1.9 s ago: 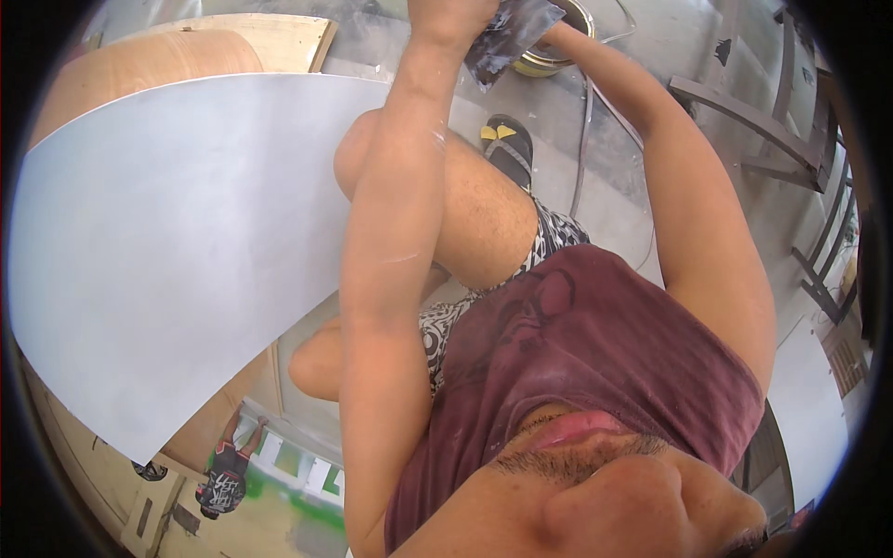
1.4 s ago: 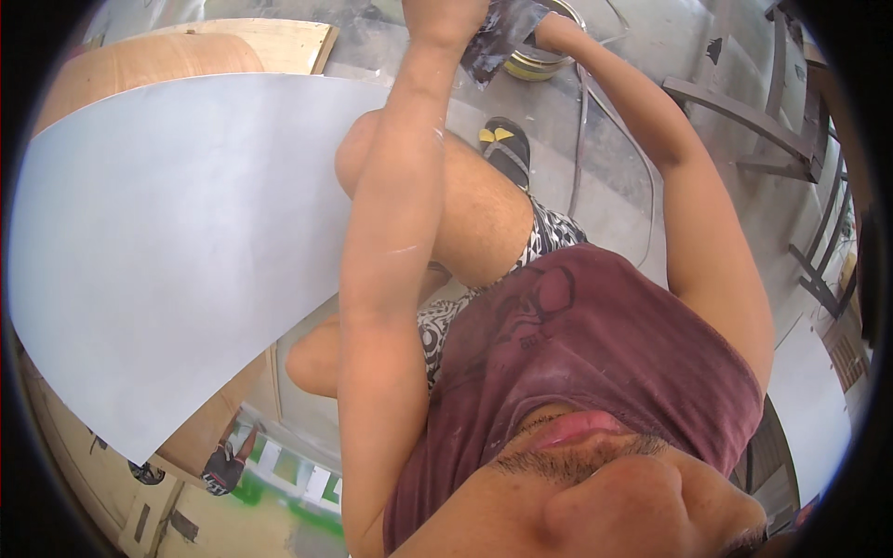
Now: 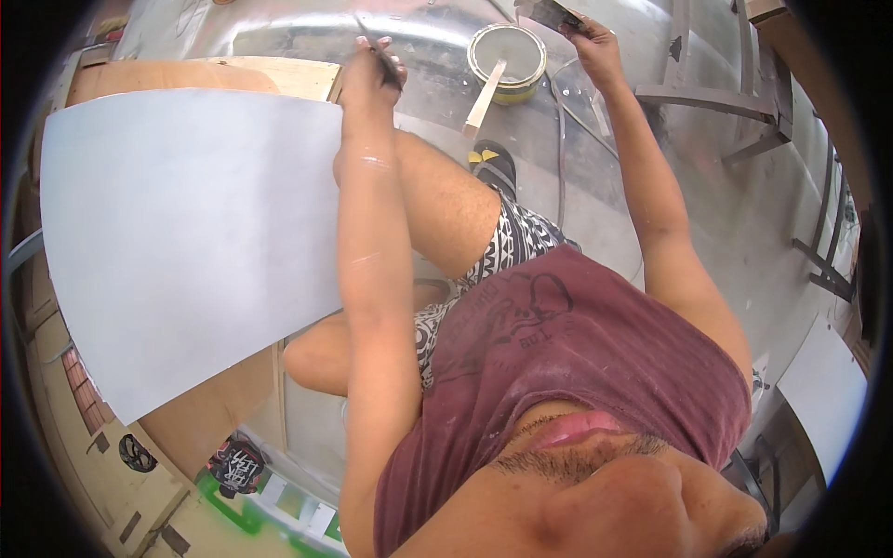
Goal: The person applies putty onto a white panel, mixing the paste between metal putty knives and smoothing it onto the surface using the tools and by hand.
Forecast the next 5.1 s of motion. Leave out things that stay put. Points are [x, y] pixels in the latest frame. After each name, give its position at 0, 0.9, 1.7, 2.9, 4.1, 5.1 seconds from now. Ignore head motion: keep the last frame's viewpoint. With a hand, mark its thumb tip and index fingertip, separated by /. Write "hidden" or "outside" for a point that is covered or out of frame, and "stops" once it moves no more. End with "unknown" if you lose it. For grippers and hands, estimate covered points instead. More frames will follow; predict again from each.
dark metal putty blade: [380, 53] [456, 28] [485, 19] [483, 12] [463, 20] [476, 23]
shiny metal putty blade: [548, 14] outside [535, 5] outside [529, 6] [525, 15]
left hand: [358, 31]/[392, 35] [434, 18]/[438, 23] [438, 5]/outside [453, 11]/[437, 0] [436, 15]/[416, 4] [437, 13]/[428, 0]
right hand: [568, 38]/[558, 29] [571, 9]/outside [543, 26]/[530, 9] outside [518, 5]/outside outside

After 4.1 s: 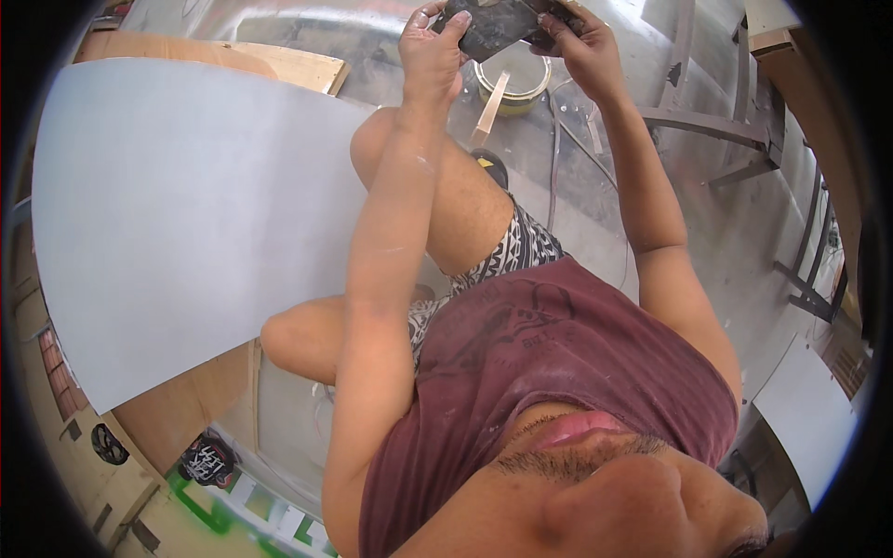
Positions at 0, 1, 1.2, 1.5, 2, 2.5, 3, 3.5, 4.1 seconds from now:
dark metal putty blade: [488, 25] [502, 29] [506, 30] [491, 23] outside [221, 152] [233, 234] [235, 257] [252, 263]
shiny metal putty blade: [554, 20] [544, 29] [554, 25] [567, 8] outside outside [237, 182] [245, 220] [155, 172]
left hand: [464, 17]/[444, 3] [467, 14]/[458, 1] [469, 16]/[459, 3] [456, 14]/[446, 5] [408, 1]/outside [213, 175]/[207, 162] [228, 253]/[225, 241] [232, 275]/[226, 254] [240, 288]/[240, 265]
right hand: [544, 18]/[537, 3] [535, 9]/[530, 12] [551, 9]/[549, 6] outside outside outside [227, 186]/[225, 155] [233, 221]/[231, 194] [152, 181]/[148, 156]

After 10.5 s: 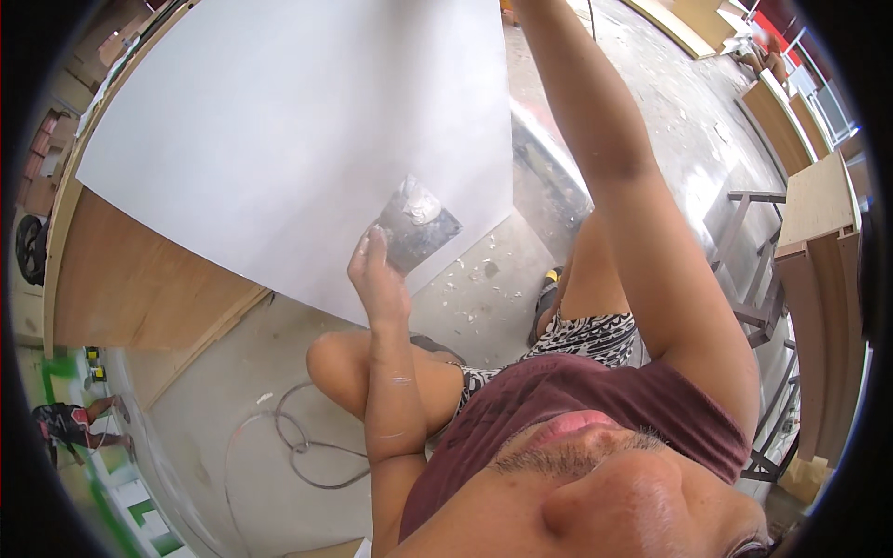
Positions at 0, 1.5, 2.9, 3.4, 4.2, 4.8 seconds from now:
shiny metal putty blade: hidden [369, 37] [499, 43] [367, 92] hidden hidden
right hand: outside [394, 49]/[360, 29] [510, 22]/[502, 4] [387, 95]/[361, 75] outside outside

